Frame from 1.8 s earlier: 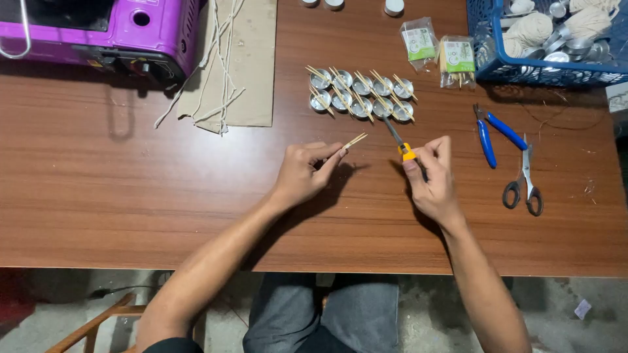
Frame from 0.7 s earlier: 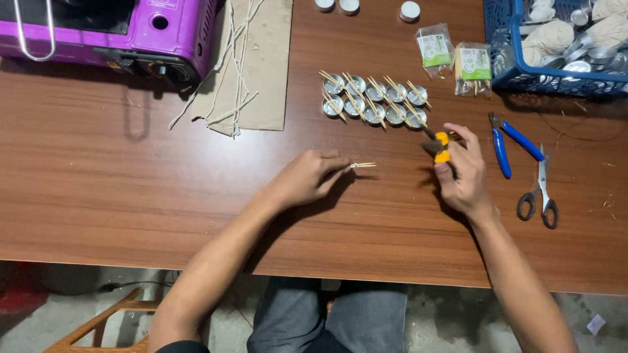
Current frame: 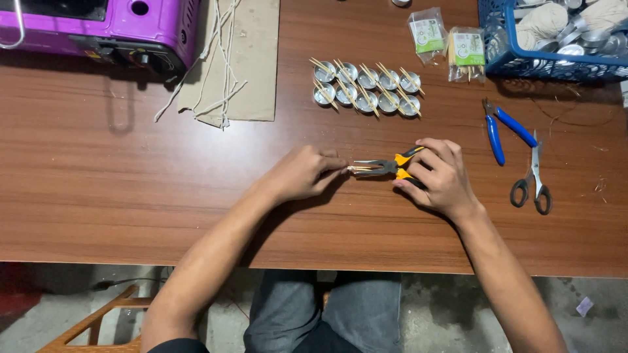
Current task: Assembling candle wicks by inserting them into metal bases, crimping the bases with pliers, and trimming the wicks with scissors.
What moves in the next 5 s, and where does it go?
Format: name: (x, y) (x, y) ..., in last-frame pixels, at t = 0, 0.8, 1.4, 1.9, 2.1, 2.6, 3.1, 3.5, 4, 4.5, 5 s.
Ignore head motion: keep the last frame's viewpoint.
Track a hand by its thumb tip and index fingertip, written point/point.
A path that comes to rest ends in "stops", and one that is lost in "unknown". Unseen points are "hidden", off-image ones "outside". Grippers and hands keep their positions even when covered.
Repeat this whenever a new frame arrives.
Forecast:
yellow and black needle-nose pliers: (397, 167) (396, 168) (396, 168) (408, 161) (418, 153) stops
pair of toothpicks clamping a wick: (352, 169) (351, 168) (352, 168) (351, 159) (351, 156) (354, 162) (359, 168) stops
right hand: (394, 180)/(415, 178) (393, 181)/(413, 180) (395, 183)/(415, 178) (404, 174)/(425, 173) (416, 161)/(437, 165) (406, 159)/(421, 155) (366, 171)/(363, 164) (366, 173)/(364, 165) (365, 170)/(362, 167) stops

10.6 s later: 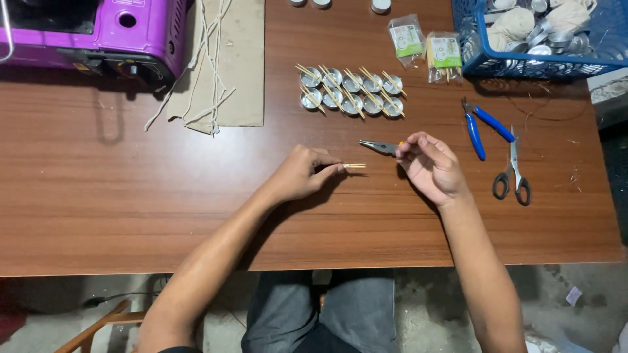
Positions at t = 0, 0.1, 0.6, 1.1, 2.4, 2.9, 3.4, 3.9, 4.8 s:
pair of toothpicks clamping a wick: (349, 166) (350, 166) (350, 166) (347, 163) (349, 165) (351, 162) (353, 162) (347, 148) (347, 149)
left hand: (342, 168)/(349, 164) (342, 168)/(348, 164) (343, 167)/(349, 164) (341, 164)/(349, 161) (342, 165)/(349, 160) (341, 161)/(349, 155) (342, 163)/(349, 161) (335, 150)/(338, 156) (333, 151)/(337, 159)
right hand: (423, 141)/(409, 140) (424, 141)/(416, 143) (482, 128)/(427, 140) (403, 153)/(416, 135) (357, 167)/(357, 162) (361, 165)/(360, 160) (391, 142)/(396, 130) (511, 33)/(514, 39) (509, 35)/(530, 53)

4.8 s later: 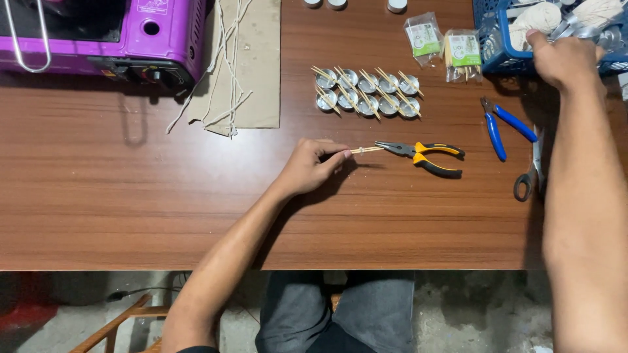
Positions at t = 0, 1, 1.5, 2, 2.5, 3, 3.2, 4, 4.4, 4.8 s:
small metal tealight cup: hidden hidden hidden hidden hidden (422, 120) (413, 129) stops
right hand: (534, 29)/(557, 47) (544, 33)/(540, 45) (531, 37)/(554, 43) (532, 26)/(553, 40) (565, 32)/(553, 24) (426, 133)/(421, 128) (416, 139)/(410, 133) (390, 153)/(392, 140) (381, 162)/(378, 156) (382, 160)/(378, 158)

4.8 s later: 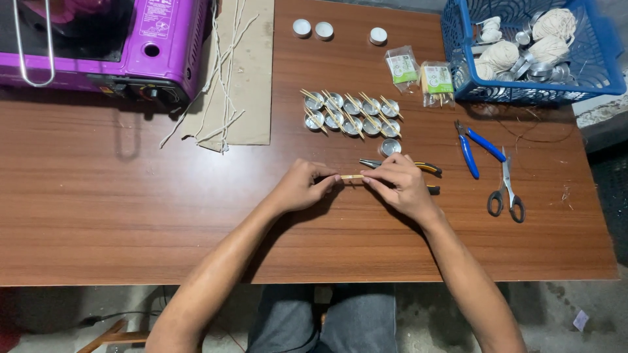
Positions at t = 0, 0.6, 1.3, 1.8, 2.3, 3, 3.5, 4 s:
pair of toothpicks clamping a wick: (350, 176) (390, 148) (393, 148) stops
right hand: (365, 178)/(362, 176) (406, 155)/(405, 152) (406, 158)/(406, 148) (398, 160)/(407, 143) (389, 160)/(401, 146) (408, 155)/(408, 148) (409, 154)/(410, 148) (414, 174)/(426, 153)

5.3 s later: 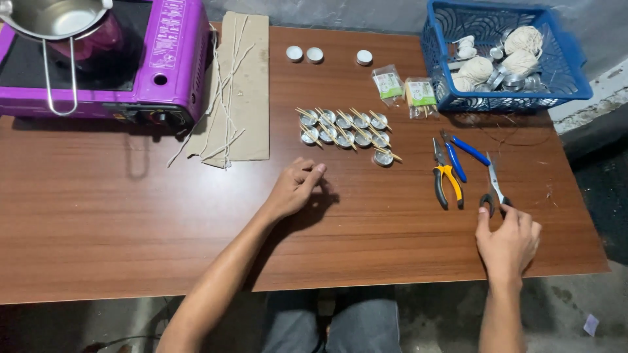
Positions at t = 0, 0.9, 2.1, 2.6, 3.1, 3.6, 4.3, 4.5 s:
black-handled scissors: (495, 188) (503, 211) (355, 225) (353, 224) (356, 222) (357, 217) (355, 212) (355, 211)
short piece of white wick string: (225, 146) (245, 139) (337, 184) stops
left hand: (323, 168)/(330, 189) (245, 140)/(243, 138) (337, 184)/(336, 187) (339, 187)/(338, 190) (342, 190)/(338, 192) (344, 189)/(338, 191) (341, 184)/(335, 187) (341, 182)/(336, 185)
right hand: (484, 211)/(503, 209) (506, 233)/(514, 236) (348, 239)/(351, 247) (345, 239)/(350, 247) (346, 235)/(353, 252) (356, 226)/(359, 246) (350, 218)/(354, 240) (350, 220)/(355, 241)

